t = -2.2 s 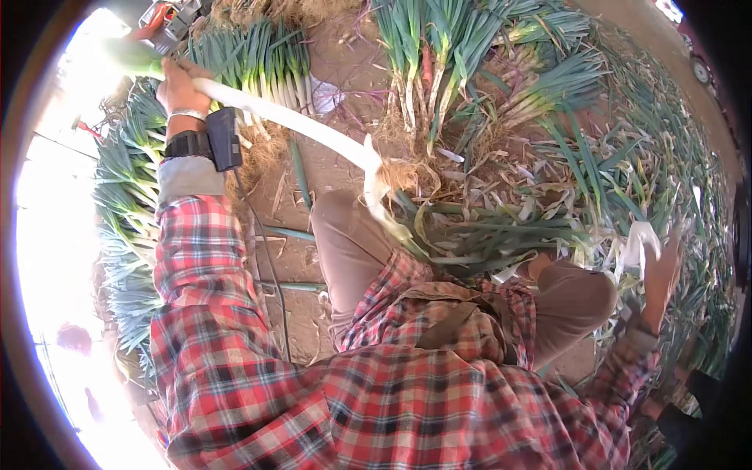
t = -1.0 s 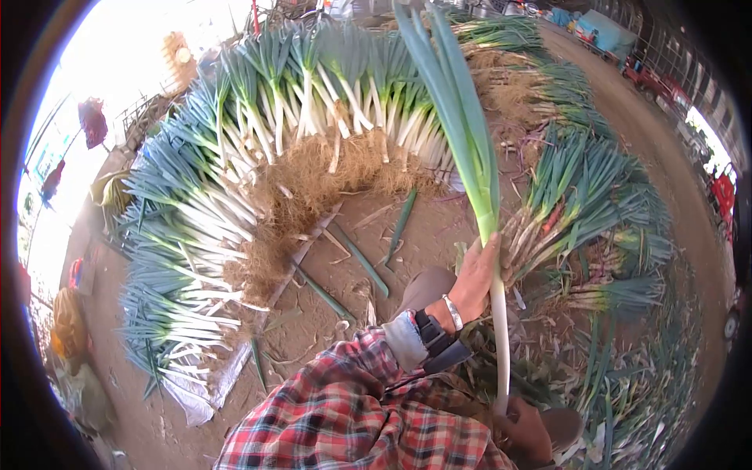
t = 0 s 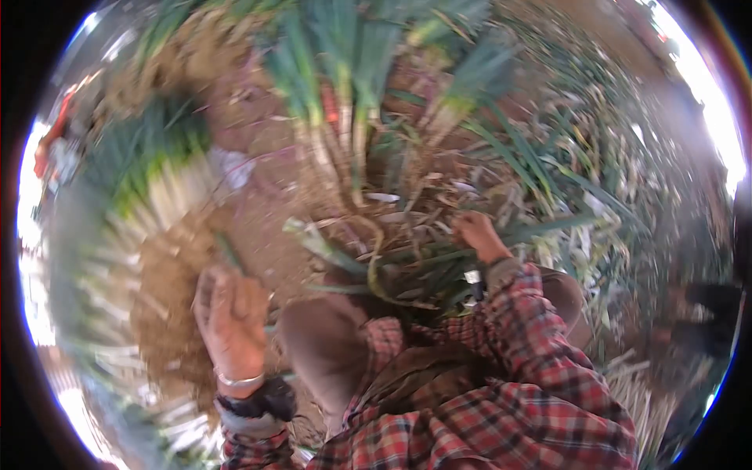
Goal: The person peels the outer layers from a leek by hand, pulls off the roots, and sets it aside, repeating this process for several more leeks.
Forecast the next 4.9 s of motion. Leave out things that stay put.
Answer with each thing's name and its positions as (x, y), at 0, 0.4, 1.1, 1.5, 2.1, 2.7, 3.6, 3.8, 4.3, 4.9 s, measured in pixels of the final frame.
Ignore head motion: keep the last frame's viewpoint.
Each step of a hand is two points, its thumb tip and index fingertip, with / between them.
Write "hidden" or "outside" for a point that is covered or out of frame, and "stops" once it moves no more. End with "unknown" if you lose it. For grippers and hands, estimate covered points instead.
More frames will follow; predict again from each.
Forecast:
large leek with thick stalk: hidden (450, 111) (450, 164) (470, 163) (535, 210) (539, 183) (508, 312) (511, 340) (391, 307) (447, 336)
left hand: (222, 273)/(227, 278) (347, 161)/(350, 165) (435, 196)/(425, 198) (441, 251)/(427, 238) (489, 330)/(475, 301) (494, 332)/(491, 311) (528, 168)/(495, 92) (589, 209)/(557, 158) (374, 194)/(382, 159) (443, 314)/(474, 278)
right hand: (456, 216)/(455, 225) (426, 153)/(432, 155) (437, 203)/(431, 209) (483, 153)/(479, 147) (555, 214)/(572, 204) (576, 280)/(573, 274) (550, 370)/(545, 276) (535, 386)/(511, 324) (598, 300)/(599, 281) (540, 263)/(565, 175)

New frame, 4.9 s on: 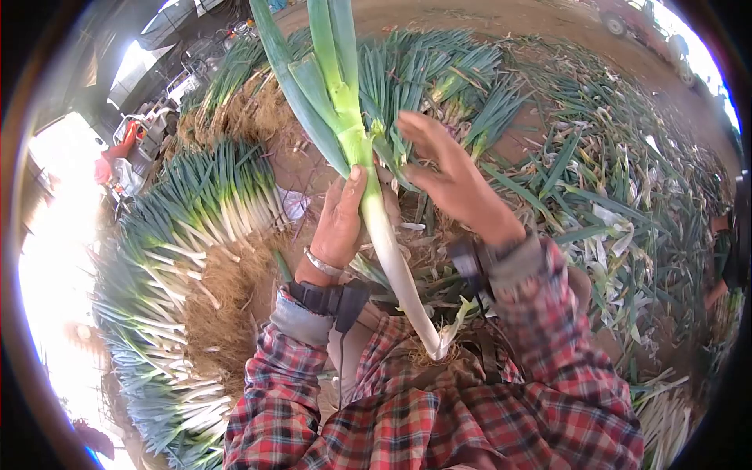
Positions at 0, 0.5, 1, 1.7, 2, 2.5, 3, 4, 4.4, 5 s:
large leek with thick stalk: (371, 197) (354, 215) (336, 191) (363, 209) (382, 206) (409, 191) (387, 185) (279, 190) (354, 142) (373, 166)
left hand: (354, 165)/(387, 177) (339, 178)/(354, 175) (293, 133)/(330, 120) (350, 195)/(346, 157) (358, 162)/(362, 156) (394, 142)/(392, 139) (356, 138)/(361, 134) (249, 152)/(249, 145) (329, 90)/(320, 77) (342, 71)/(366, 78)
right hand: (407, 160)/(406, 123) (537, 157)/(539, 142) (414, 328)/(394, 317) (398, 274)/(399, 258) (441, 306)/(452, 293) (458, 284)/(469, 269) (477, 312)/(483, 303) (618, 258)/(616, 254) (501, 255)/(510, 204) (440, 322)/(420, 268)

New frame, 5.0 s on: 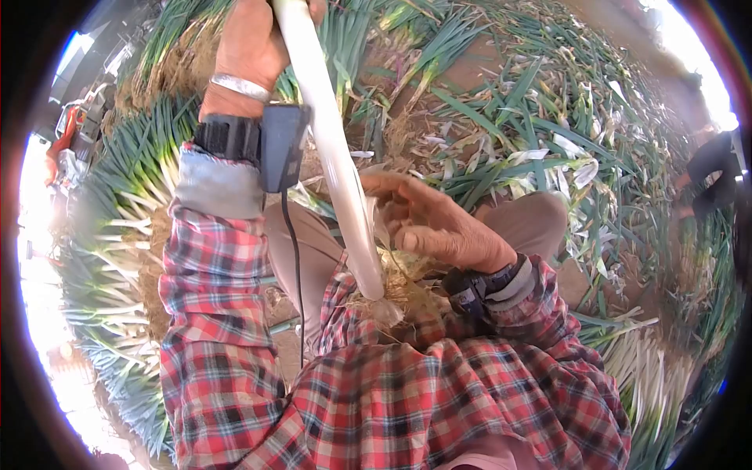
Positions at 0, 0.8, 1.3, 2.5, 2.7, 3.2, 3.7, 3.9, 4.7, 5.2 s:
large leek with thick stalk: (308, 65) (306, 93) (242, 39) (215, 129) (165, 148) (163, 164) (171, 128) (174, 124) (188, 166) (192, 177)
left hand: outside (262, 29)/(278, 23) (203, 38)/(216, 28) (146, 95)/(151, 99) (95, 124)/(99, 130) (96, 127)/(98, 139) (97, 111)/(95, 108) (95, 95)/(97, 117) (81, 142)/(84, 176) (80, 156)/(79, 188)
right hand: (404, 244)/(371, 181) (425, 222)/(411, 219) (412, 190)/(395, 158) (444, 198)/(442, 189) (475, 194)/(479, 169) (371, 247)/(379, 235) (346, 175)/(343, 144) (350, 165)/(349, 142) (377, 167)/(379, 157) (388, 201)/(385, 160)

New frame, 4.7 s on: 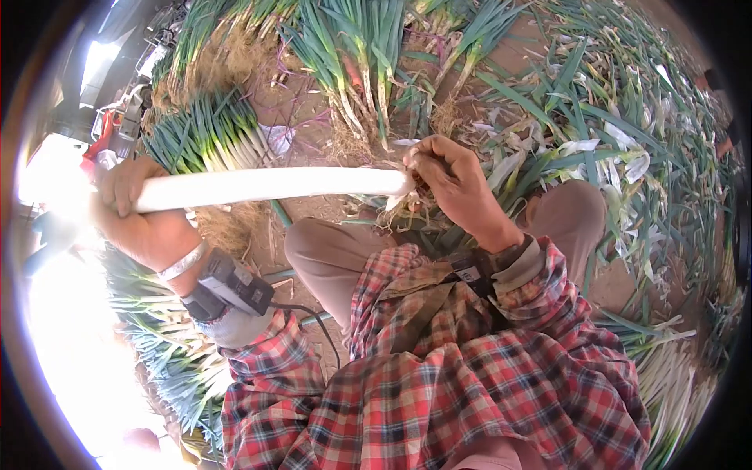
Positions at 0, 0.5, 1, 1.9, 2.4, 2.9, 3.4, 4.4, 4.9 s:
large leek with thick stalk: (206, 189) (208, 203) (202, 232) (194, 232) (197, 238) (207, 237) (184, 235) (179, 284) (188, 285)
left hand: (101, 175)/(110, 205) (103, 187)/(107, 215) (84, 231)/(105, 244) (137, 216)/(147, 221) (125, 230)/(138, 235) (127, 242)/(134, 236) (123, 241)/(133, 239) (155, 277)/(164, 274) (147, 309)/(159, 302)
right hand: (410, 171)/(412, 159) (419, 211)/(414, 168) (426, 190)/(425, 183) (405, 216)/(400, 194) (419, 179)/(420, 183) (423, 182)/(425, 176) (496, 162)/(492, 137) (384, 213)/(362, 160) (364, 275)/(354, 253)

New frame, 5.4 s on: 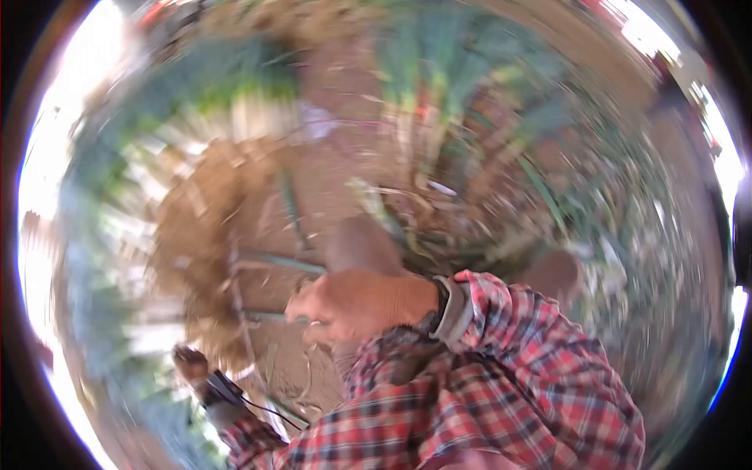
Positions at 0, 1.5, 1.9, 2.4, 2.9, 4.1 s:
leek with broad green leaves: hidden (542, 138) (542, 149) (552, 157) (555, 159) (597, 177)
left hand: (174, 342)/(175, 336) (506, 164)/(508, 168) (497, 182)/(494, 179) (514, 188)/(505, 176) (562, 123)/(555, 116) (600, 181)/(598, 161)
right hand: (316, 333)/(295, 313) (493, 179)/(489, 177) (529, 175)/(513, 176) (547, 198)/(536, 182) (546, 235)/(543, 206) (568, 246)/(558, 233)

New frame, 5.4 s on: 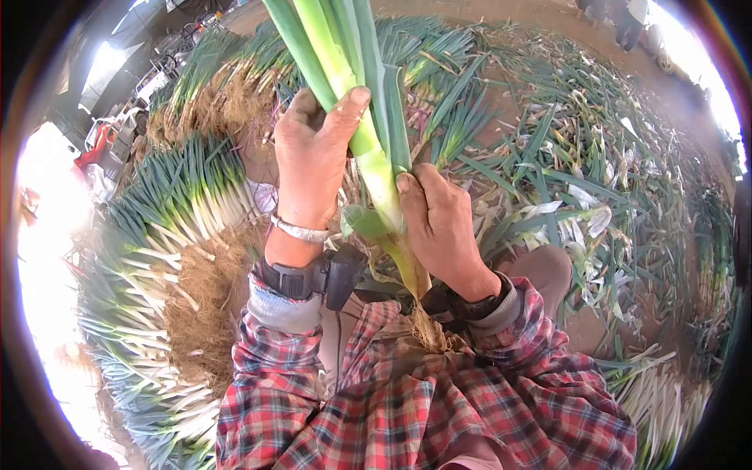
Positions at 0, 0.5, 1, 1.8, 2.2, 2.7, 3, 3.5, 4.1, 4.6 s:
leek with broad green leaves: (370, 153) (338, 191) (338, 177) (320, 187) (308, 188) (315, 202) (307, 207) (312, 221) (286, 232) (236, 229)
left hand: (362, 88)/(355, 89) (268, 111)/(299, 107) (285, 116)/(307, 103) (291, 140)/(311, 135) (279, 160)/(289, 143) (303, 166)/(295, 153) (297, 176)/(280, 162) (307, 193)/(287, 176) (243, 200)/(252, 186) (185, 195)/(192, 195)
right hand: (401, 181)/(422, 196) (455, 226)/(460, 232) (376, 247)/(378, 215) (377, 273)/(386, 259) (363, 266)/(376, 241) (353, 266)/(369, 250) (363, 250)/(358, 237) (367, 253)/(365, 245) (417, 223)/(402, 223) (408, 228)/(414, 216)

